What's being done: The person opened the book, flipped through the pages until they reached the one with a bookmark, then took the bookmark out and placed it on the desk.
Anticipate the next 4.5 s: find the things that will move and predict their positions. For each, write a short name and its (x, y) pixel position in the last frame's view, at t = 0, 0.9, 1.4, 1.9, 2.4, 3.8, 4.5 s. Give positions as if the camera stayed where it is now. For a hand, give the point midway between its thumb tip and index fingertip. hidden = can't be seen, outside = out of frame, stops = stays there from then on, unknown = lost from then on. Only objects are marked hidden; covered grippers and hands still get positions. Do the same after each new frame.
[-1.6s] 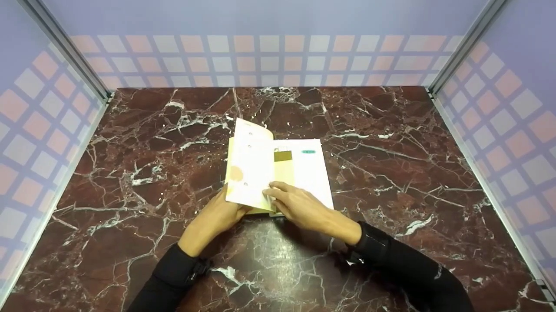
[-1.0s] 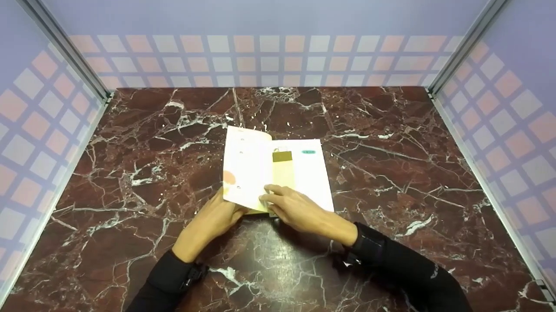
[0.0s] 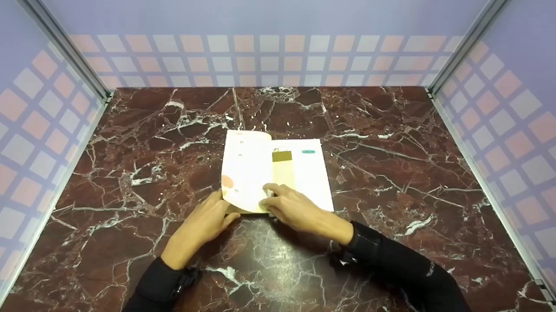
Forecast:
left hand: (235, 202) (228, 206) (234, 195) (246, 183) (247, 195) (248, 198) unknown
right hand: (260, 203) (260, 203) (259, 204) (260, 204) (260, 204) (264, 204) (292, 180)

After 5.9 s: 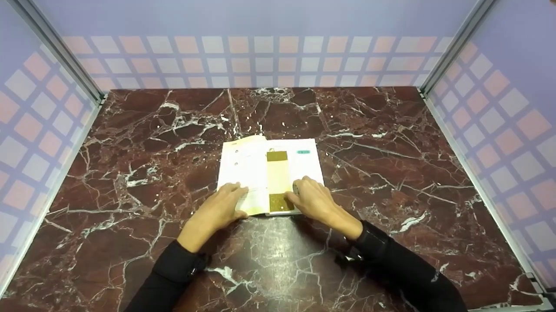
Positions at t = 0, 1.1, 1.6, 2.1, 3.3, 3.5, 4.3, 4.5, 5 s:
yellow bookmark with olive-gold ends: (279, 179) (278, 179) (276, 178) (278, 176) (302, 160) (310, 157) (343, 155) (351, 156) (361, 159)
right hand: (290, 193) (283, 186) (281, 184) (285, 182) (307, 169) (316, 166) (348, 163) (356, 163) (366, 166)

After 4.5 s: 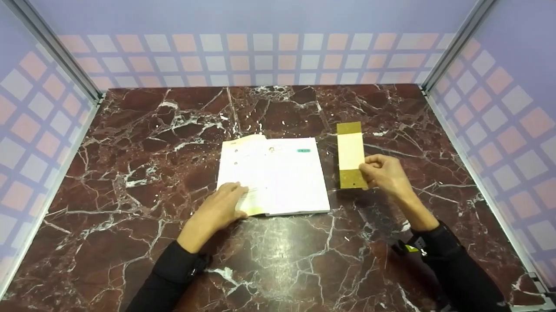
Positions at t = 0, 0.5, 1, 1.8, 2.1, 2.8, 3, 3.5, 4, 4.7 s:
yellow bookmark with olive-gold ends: (352, 155) (362, 158) (356, 165) (346, 169) stops
right hand: (357, 163) (367, 165) (362, 171) (353, 175) (353, 176) (353, 175) stops

